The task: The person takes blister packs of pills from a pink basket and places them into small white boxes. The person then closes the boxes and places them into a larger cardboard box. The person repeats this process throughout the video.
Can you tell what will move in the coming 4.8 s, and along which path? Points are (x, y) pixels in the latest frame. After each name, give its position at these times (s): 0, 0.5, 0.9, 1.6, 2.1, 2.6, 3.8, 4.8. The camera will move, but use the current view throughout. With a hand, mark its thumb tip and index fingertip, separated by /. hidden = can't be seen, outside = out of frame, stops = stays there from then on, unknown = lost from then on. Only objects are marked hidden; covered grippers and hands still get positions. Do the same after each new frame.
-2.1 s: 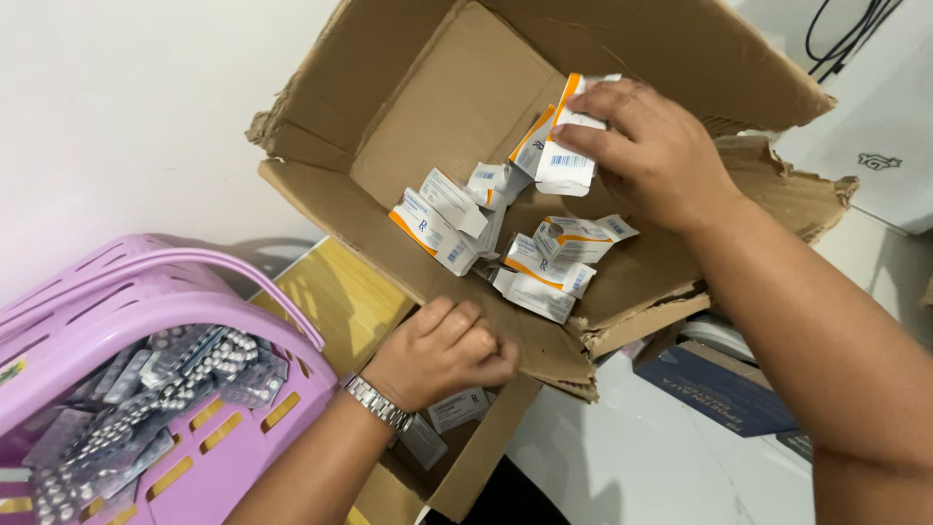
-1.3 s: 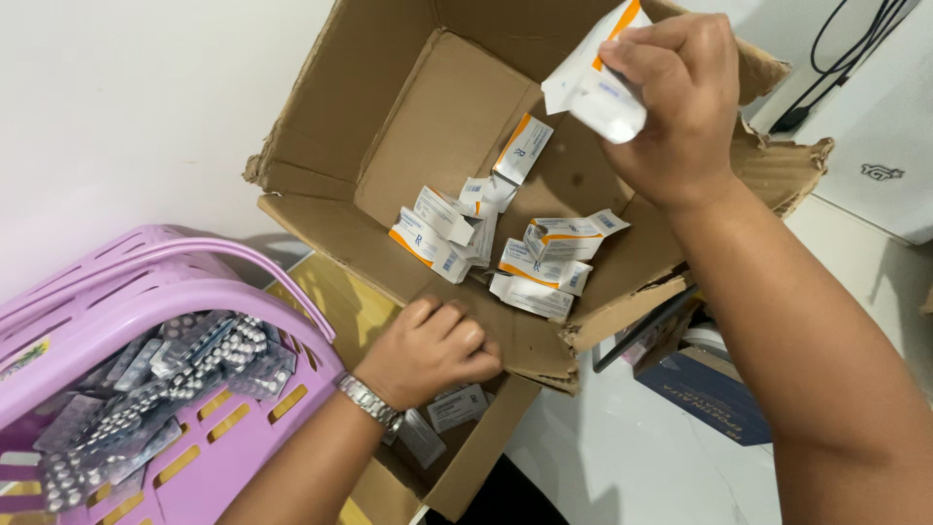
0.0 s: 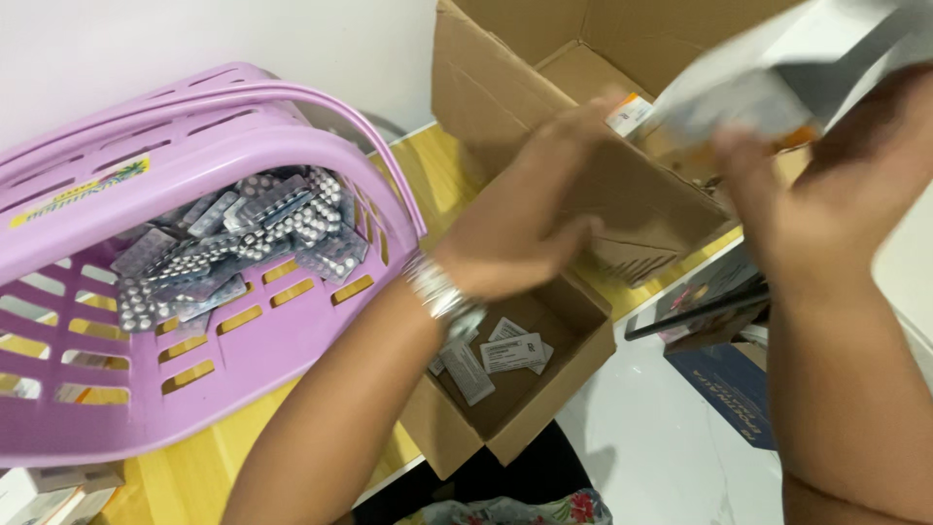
open white and orange medicine box: (773, 80) (257, 407) (293, 419) stops
small brown cardboard box: (503, 365) (503, 365) (503, 365) (508, 355) (519, 359) (505, 355) (487, 349) (487, 349)
folded white paper leaflet: hidden hidden hidden hidden hidden hidden (471, 345) (445, 314)
left hand: (600, 237)/(617, 94) (292, 420)/(221, 403) (325, 452)/(257, 424) (495, 482)/(500, 469) (500, 483)/(502, 478) (495, 487)/(494, 481) (443, 342)/(434, 324) (456, 325)/(426, 295)
right hand: (718, 160)/(817, 66) (468, 392)/(443, 369) (482, 354)/(475, 347) (496, 344)/(490, 335) (488, 365)/(462, 335) (501, 356)/(475, 337) (482, 365)/(488, 331) (486, 323)/(468, 308)

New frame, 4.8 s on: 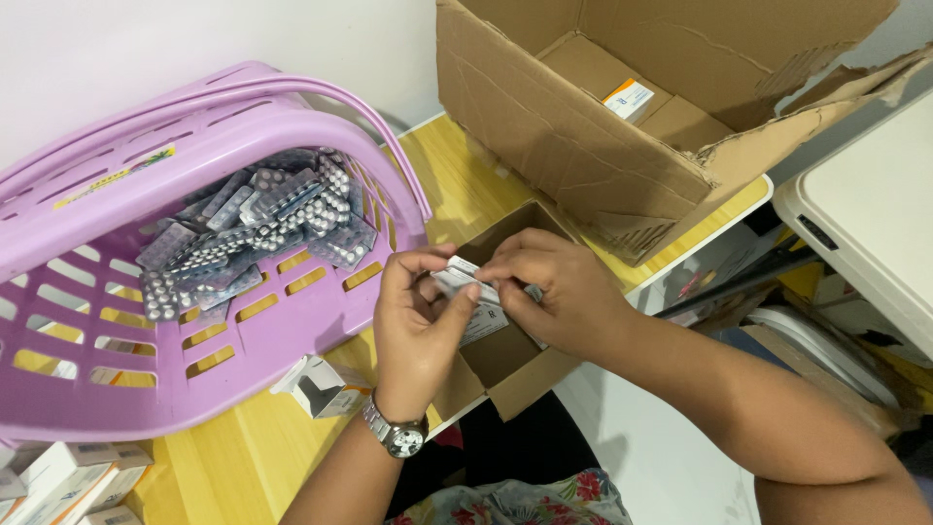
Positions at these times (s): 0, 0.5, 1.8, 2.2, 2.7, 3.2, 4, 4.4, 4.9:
open white and orange medicine box: (319, 386) (319, 386) (307, 395) (286, 401) (277, 399) (287, 401) stops
folded white paper leaflet: (464, 279) (472, 278) (319, 396) (291, 389) (380, 378) (379, 386) stops
bunch of silver pill blister packs: hidden hidden hidden hidden hidden hidden (187, 282) (229, 283) (196, 299)
left hand: (472, 293)/(444, 265) (461, 285)/(450, 274) (325, 422)/(290, 383) (309, 429)/(267, 420) (293, 441)/(237, 433) (168, 328)/(165, 328) (185, 336)/(159, 302) (250, 312)/(178, 261) (220, 308)/(178, 274)
right hand: (501, 288)/(484, 274) (501, 290)/(515, 282) (302, 407)/(287, 404) (275, 405)/(271, 375) (357, 382)/(351, 354) (245, 259)/(245, 230) (173, 266)/(173, 233) (224, 269)/(246, 275) (275, 264)/(273, 237)

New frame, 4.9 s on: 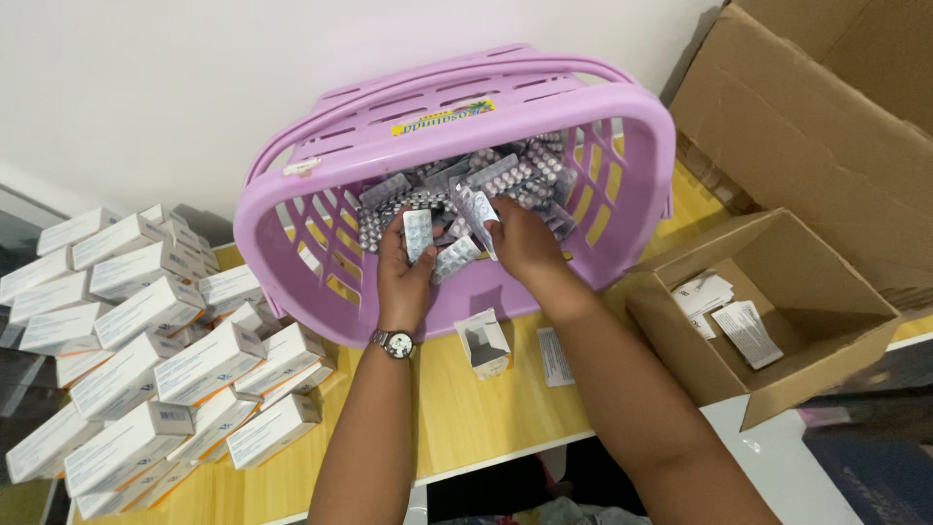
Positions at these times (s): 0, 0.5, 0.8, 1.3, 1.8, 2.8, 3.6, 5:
bunch of silver pill blister packs: (418, 235) (413, 230) (423, 238) (428, 233) (403, 239) (424, 242) (403, 241) (407, 250)
left hand: (433, 249)/(411, 210) (417, 241)/(414, 212) (425, 239)/(425, 213) (435, 242)/(423, 207) (409, 247)/(396, 213) (427, 249)/(412, 216) (402, 246)/(387, 218) (421, 248)/(403, 222)
right hand: (488, 223)/(490, 199) (485, 221)/(489, 206) (482, 212)/(485, 211) (458, 228)/(456, 223) (463, 253)/(468, 244) (447, 242)/(452, 243) (462, 231)/(464, 225) (484, 218)/(481, 199)

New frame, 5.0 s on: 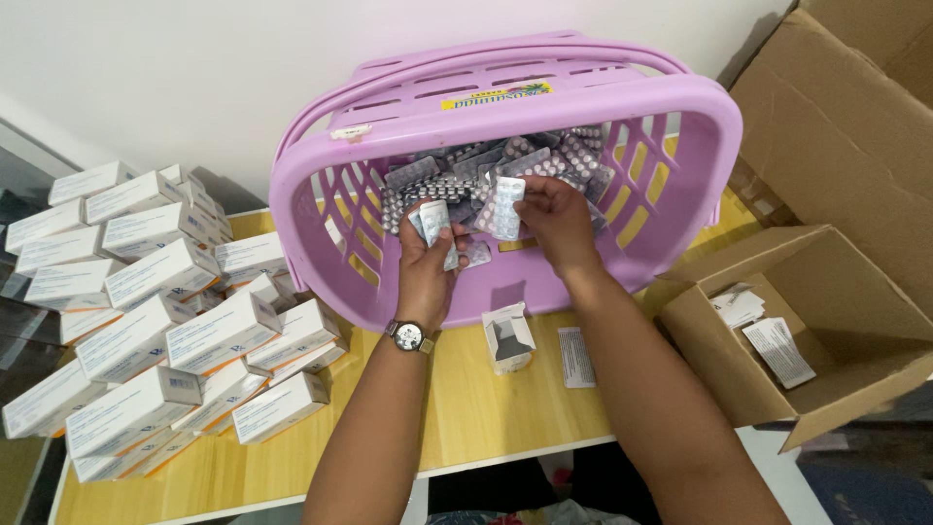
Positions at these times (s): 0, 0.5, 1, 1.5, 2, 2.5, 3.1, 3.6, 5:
bunch of silver pill blister packs: (434, 232) (437, 232) (441, 234) (424, 226) (433, 234) (434, 234) (431, 238) (411, 237) (441, 240)
left hand: (449, 231)/(432, 202) (449, 233)/(436, 202) (442, 230)/(444, 204) (423, 223)/(422, 202) (425, 225)/(419, 195) (425, 224)/(420, 192) (411, 221)/(431, 212) (387, 223)/(390, 194) (460, 243)/(434, 196)
right hand: (516, 205)/(514, 185) (499, 211)/(498, 190) (501, 207)/(495, 192) (500, 220)/(478, 194) (510, 190)/(508, 193) (498, 203)/(507, 197) (456, 247)/(462, 237) (470, 260)/(463, 237) (503, 200)/(498, 188)

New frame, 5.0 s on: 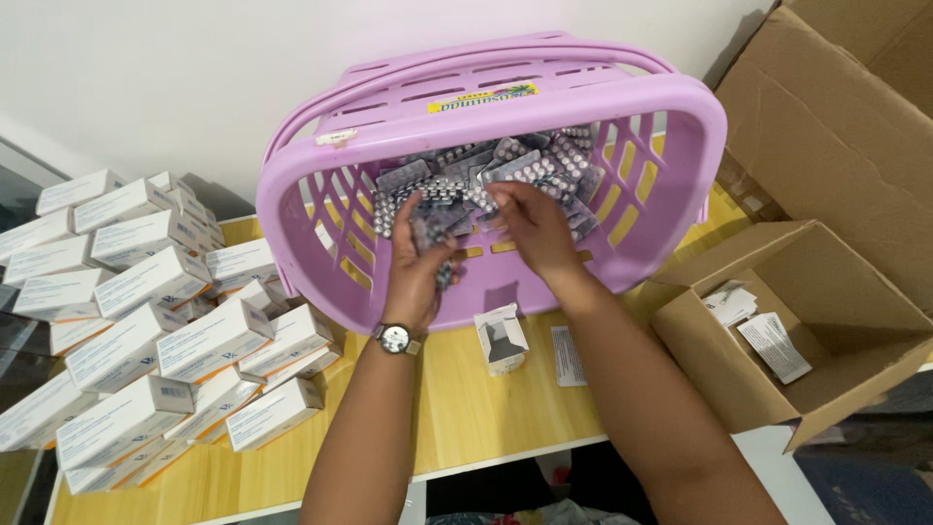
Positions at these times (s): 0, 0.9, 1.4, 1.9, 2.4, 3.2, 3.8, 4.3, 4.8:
left hand: (452, 248)/(425, 202) (418, 234)/(401, 211) (431, 235)/(416, 205) (430, 241)/(416, 205) (444, 234)/(422, 204) (426, 231)/(413, 210) (429, 233)/(417, 207) (461, 248)/(438, 208) (435, 237)/(403, 199)
right hand: (494, 204)/(489, 192) (505, 227)/(488, 213) (477, 231)/(480, 231) (464, 250)/(474, 242) (455, 244)/(443, 223) (515, 202)/(517, 192) (497, 199)/(494, 189) (475, 239)/(471, 208) (468, 230)/(458, 211)

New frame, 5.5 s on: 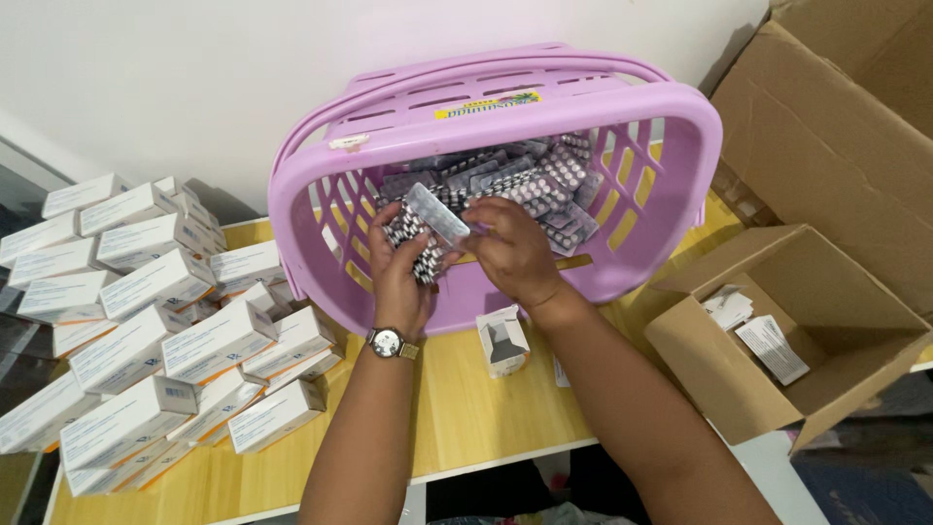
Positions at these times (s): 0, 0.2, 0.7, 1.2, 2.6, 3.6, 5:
open white and orange medicine box: (503, 343) (503, 343) (503, 343) (503, 343) (503, 343) (470, 286) (499, 320)
bunch of silver pill blister packs: (415, 241) (415, 241) (411, 239) (456, 248) (483, 203) (504, 301) (542, 306)
left hand: (424, 237)/(401, 205) (424, 239)/(400, 203) (425, 240)/(394, 204) (475, 263)/(447, 206) (461, 266)/(441, 219) (490, 321)/(482, 254) (504, 350)/(511, 298)
right hand: (466, 242)/(465, 240) (471, 236)/(463, 236) (486, 219)/(490, 207) (476, 228)/(469, 227) (479, 226)/(496, 166) (524, 315)/(508, 256) (547, 328)/(566, 254)

